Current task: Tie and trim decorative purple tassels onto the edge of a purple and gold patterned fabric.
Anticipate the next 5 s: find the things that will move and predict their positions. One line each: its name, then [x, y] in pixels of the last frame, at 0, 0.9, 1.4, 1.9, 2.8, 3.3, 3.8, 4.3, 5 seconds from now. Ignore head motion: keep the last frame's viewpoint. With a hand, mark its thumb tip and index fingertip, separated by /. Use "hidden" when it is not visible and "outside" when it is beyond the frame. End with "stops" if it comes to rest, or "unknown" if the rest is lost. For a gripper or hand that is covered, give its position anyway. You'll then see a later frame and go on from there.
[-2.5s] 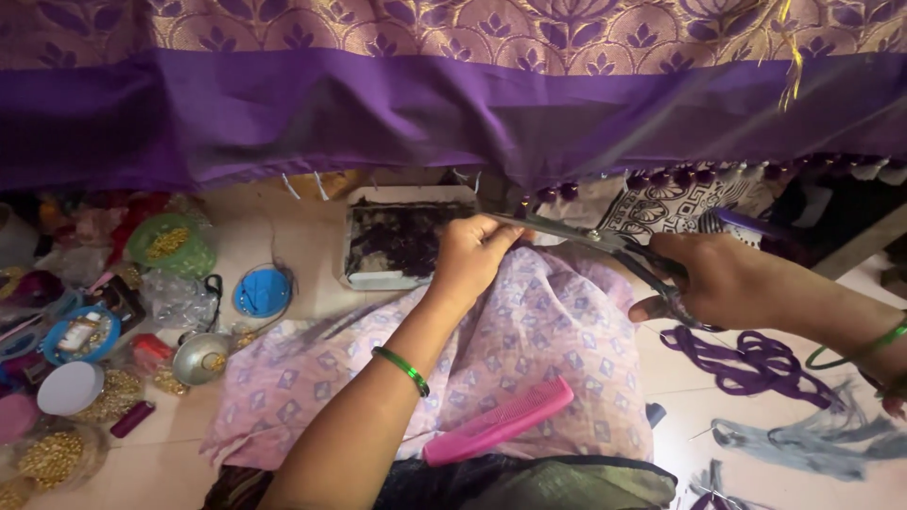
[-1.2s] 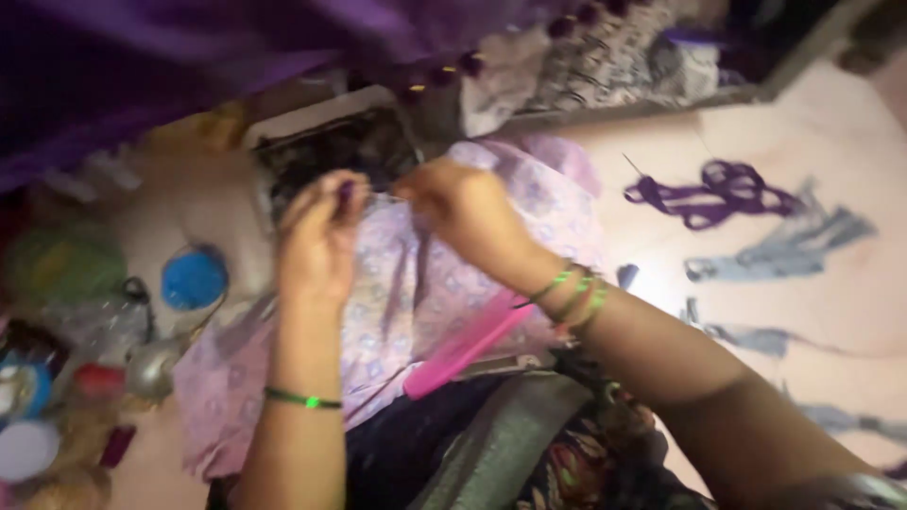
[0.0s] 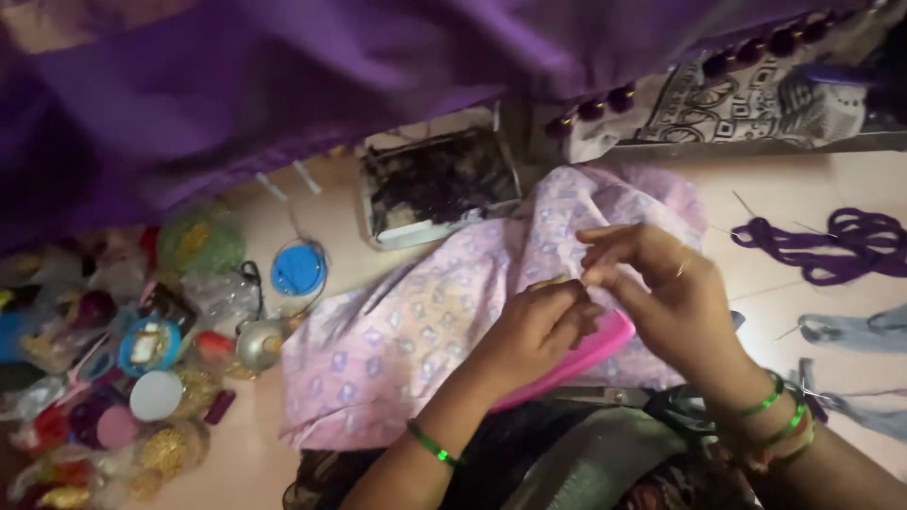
small purple tassel: hidden [540, 272] [578, 280] [581, 270] hidden hidden hidden [558, 247] hidden
left hand: [584, 317]/[587, 313] [530, 268]/[532, 255] [528, 284]/[543, 277] [484, 134]/[499, 132] [542, 226]/[552, 218] [544, 229]/[550, 227] [555, 236]/[555, 230] [563, 198]/[592, 205] [559, 193]/[575, 195]
right hand: [596, 276]/[604, 265] [551, 232]/[550, 225] [552, 250]/[546, 250] [587, 236]/[586, 236] [592, 225]/[567, 201] [587, 207]/[570, 200] [579, 222]/[563, 217] [594, 209]/[624, 190] [596, 166]/[611, 169]

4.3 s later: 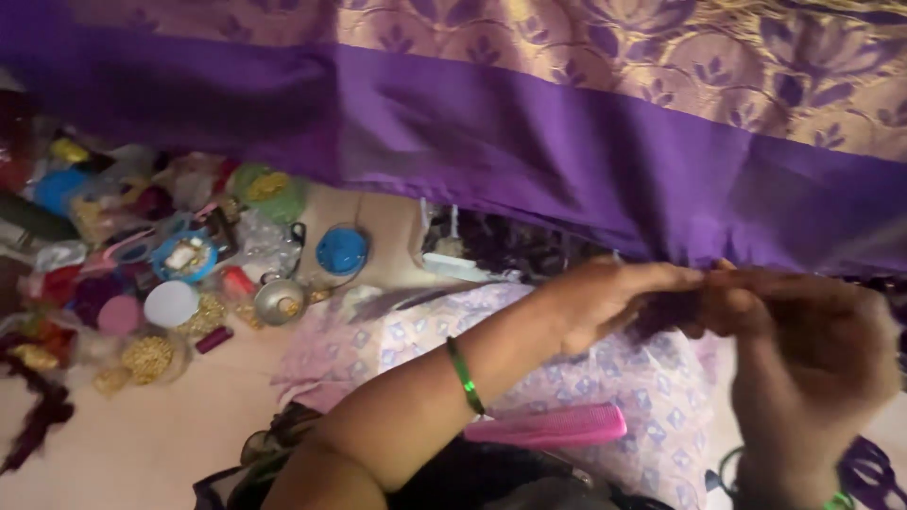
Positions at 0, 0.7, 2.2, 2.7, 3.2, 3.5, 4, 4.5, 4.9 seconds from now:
small purple tassel: [666, 312] hidden [687, 221] [687, 221] [687, 221] [687, 221] hidden hidden hidden
small purple tassel: hidden hidden outside outside outside outside [838, 408] [694, 351] [697, 361]
left hand: [689, 271]/[704, 288] [685, 265]/[696, 273] [619, 273]/[618, 236] [609, 306]/[614, 290] [610, 318]/[614, 302] [619, 321]/[624, 307] [646, 344]/[643, 333] [677, 351]/[684, 341] [638, 319]/[641, 289]
right hand: [735, 288]/[773, 281] [747, 253]/[766, 259] [819, 505]/[816, 496] outside outside outside [891, 452]/[888, 434] [721, 330]/[715, 325] [695, 340]/[683, 339]

